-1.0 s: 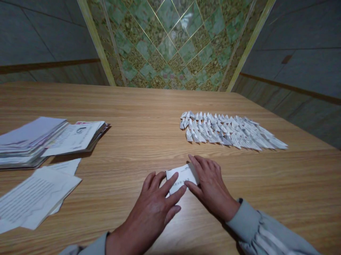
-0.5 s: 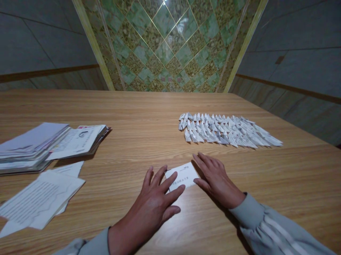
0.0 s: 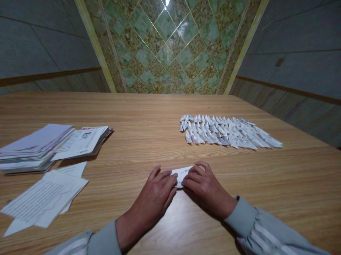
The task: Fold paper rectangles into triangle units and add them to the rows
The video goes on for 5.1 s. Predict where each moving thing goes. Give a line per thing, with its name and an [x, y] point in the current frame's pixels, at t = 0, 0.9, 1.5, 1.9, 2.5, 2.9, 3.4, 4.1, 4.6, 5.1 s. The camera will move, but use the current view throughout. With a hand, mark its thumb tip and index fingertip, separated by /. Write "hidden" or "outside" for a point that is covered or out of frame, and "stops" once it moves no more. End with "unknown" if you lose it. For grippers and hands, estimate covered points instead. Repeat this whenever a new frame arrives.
small folded printed white paper: [181, 177] [187, 172] [180, 188] [179, 181] stops
left hand: [175, 188]/[181, 180] [169, 183]/[174, 176] [175, 194]/[180, 199] [173, 188]/[177, 181] [171, 184]/[177, 181] [172, 186]/[177, 183] [178, 193]/[183, 188] [177, 194]/[185, 185] [183, 215]/[191, 186] [184, 217]/[190, 189]
right hand: [183, 186]/[183, 187] [195, 172]/[191, 172] [188, 182]/[188, 185] [184, 194]/[186, 194] [186, 178]/[191, 183] [187, 182]/[189, 178] [187, 182]/[187, 175] [190, 180]/[186, 174] [190, 179]/[185, 174] [191, 172]/[189, 173]

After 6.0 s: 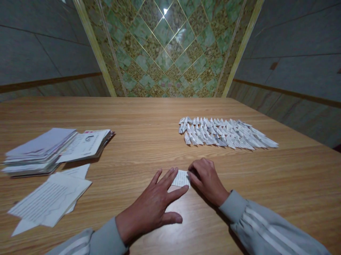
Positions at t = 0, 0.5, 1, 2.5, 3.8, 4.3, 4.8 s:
left hand: [182, 226]/[189, 187] [166, 215]/[175, 184] [169, 186]/[176, 170] [178, 188]/[176, 190] [182, 190]/[183, 188] [178, 185]/[178, 190] [177, 182]/[177, 182]
right hand: [190, 173]/[190, 174] [189, 182]/[187, 176] [189, 178]/[192, 177] [188, 189]/[189, 188] [189, 187]/[190, 185] [183, 186]/[185, 187] [186, 179]/[189, 183]

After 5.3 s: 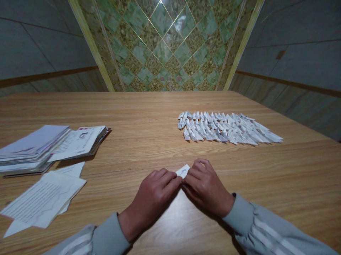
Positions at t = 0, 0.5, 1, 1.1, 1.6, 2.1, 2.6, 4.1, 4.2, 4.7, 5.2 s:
small folded printed white paper: [183, 172] [182, 182] [183, 185] [183, 186] [182, 186] [181, 187] [182, 185] [180, 179] [180, 179] [181, 181] [181, 185]
left hand: [177, 184]/[179, 183] [175, 191]/[180, 191] [178, 213]/[187, 198] [176, 224]/[186, 201] [175, 222]/[183, 199] [175, 222]/[187, 199] [177, 224]/[188, 199] [182, 212]/[187, 193] [177, 196]/[180, 189] [176, 184]/[173, 177] [178, 187]/[174, 182]
right hand: [183, 182]/[186, 185] [188, 190]/[187, 189] [187, 191]/[193, 188] [185, 191]/[192, 188] [186, 188]/[191, 185] [186, 188]/[190, 184] [193, 185]/[192, 156] [187, 178]/[183, 171] [185, 181]/[182, 170] [186, 183]/[187, 174] [186, 185]/[184, 177]

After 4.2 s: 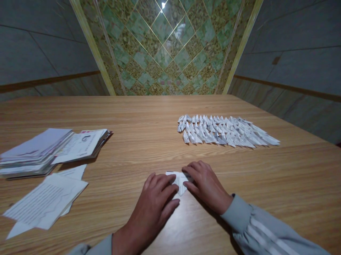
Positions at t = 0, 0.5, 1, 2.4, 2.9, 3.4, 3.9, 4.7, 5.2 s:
small folded printed white paper: [180, 181] [181, 183] [180, 187] [182, 188] [180, 188] [181, 187] [177, 187] [181, 188] [181, 193]
left hand: [176, 198]/[179, 191] [175, 186]/[172, 179] [178, 189]/[173, 184] [174, 188]/[178, 185] [174, 192]/[179, 186] [163, 191]/[171, 187] [162, 193]/[168, 190] [172, 184]/[169, 183] [174, 186]/[177, 184]
right hand: [185, 184]/[182, 172] [186, 185]/[186, 176] [185, 187]/[183, 179] [184, 182]/[186, 186] [185, 190]/[182, 191] [196, 185]/[195, 188] [184, 193]/[178, 190] [193, 183]/[191, 187] [185, 186]/[185, 184]

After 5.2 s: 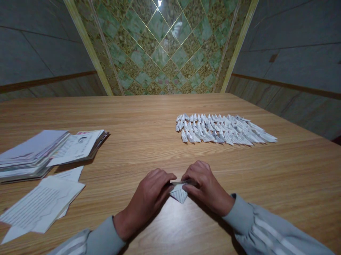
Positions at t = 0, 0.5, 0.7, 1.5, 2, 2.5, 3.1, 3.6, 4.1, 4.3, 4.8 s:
small folded printed white paper: [180, 192] [178, 179] [177, 178] [178, 177] [180, 177] [180, 177] [176, 177] [174, 186] [176, 182] [176, 181] [183, 189]
left hand: [172, 185]/[175, 183] [174, 188]/[172, 190] [171, 187]/[170, 190] [169, 184]/[165, 186] [173, 183]/[180, 177] [173, 189]/[181, 184] [167, 181]/[169, 185] [175, 188]/[174, 189] [168, 178]/[167, 186] [167, 176]/[166, 184] [169, 180]/[171, 187]
right hand: [184, 185]/[183, 184] [181, 180]/[183, 184] [183, 184]/[184, 186] [185, 179]/[190, 180] [186, 178]/[191, 175] [185, 178]/[183, 161] [179, 184]/[177, 178] [173, 188]/[174, 190] [183, 180]/[185, 183] [186, 177]/[186, 181] [188, 173]/[183, 177]

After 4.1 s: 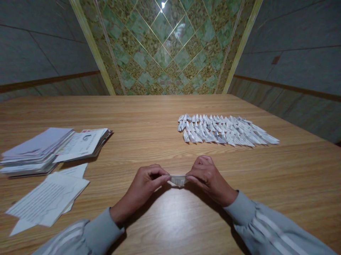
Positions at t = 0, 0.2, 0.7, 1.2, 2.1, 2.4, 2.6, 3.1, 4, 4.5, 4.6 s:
small folded printed white paper: [178, 181] [179, 179] [185, 187] [183, 174] [181, 177] [183, 178] [183, 177] [181, 180] [180, 182] [185, 183] [187, 186]
left hand: [170, 177]/[169, 185] [170, 175]/[169, 182] [171, 179]/[173, 185] [173, 177]/[173, 178] [190, 191]/[182, 184] [189, 188]/[180, 183] [186, 186]/[180, 168] [180, 183]/[176, 165] [175, 181]/[175, 180] [182, 176]/[177, 170] [184, 178]/[182, 174]
right hand: [185, 178]/[187, 182] [188, 176]/[187, 180] [191, 171]/[185, 176] [188, 171]/[185, 179] [183, 178]/[183, 171] [185, 177]/[184, 173] [189, 176]/[186, 168] [187, 178]/[180, 173] [187, 179]/[182, 183] [185, 180]/[183, 174] [184, 178]/[184, 176]

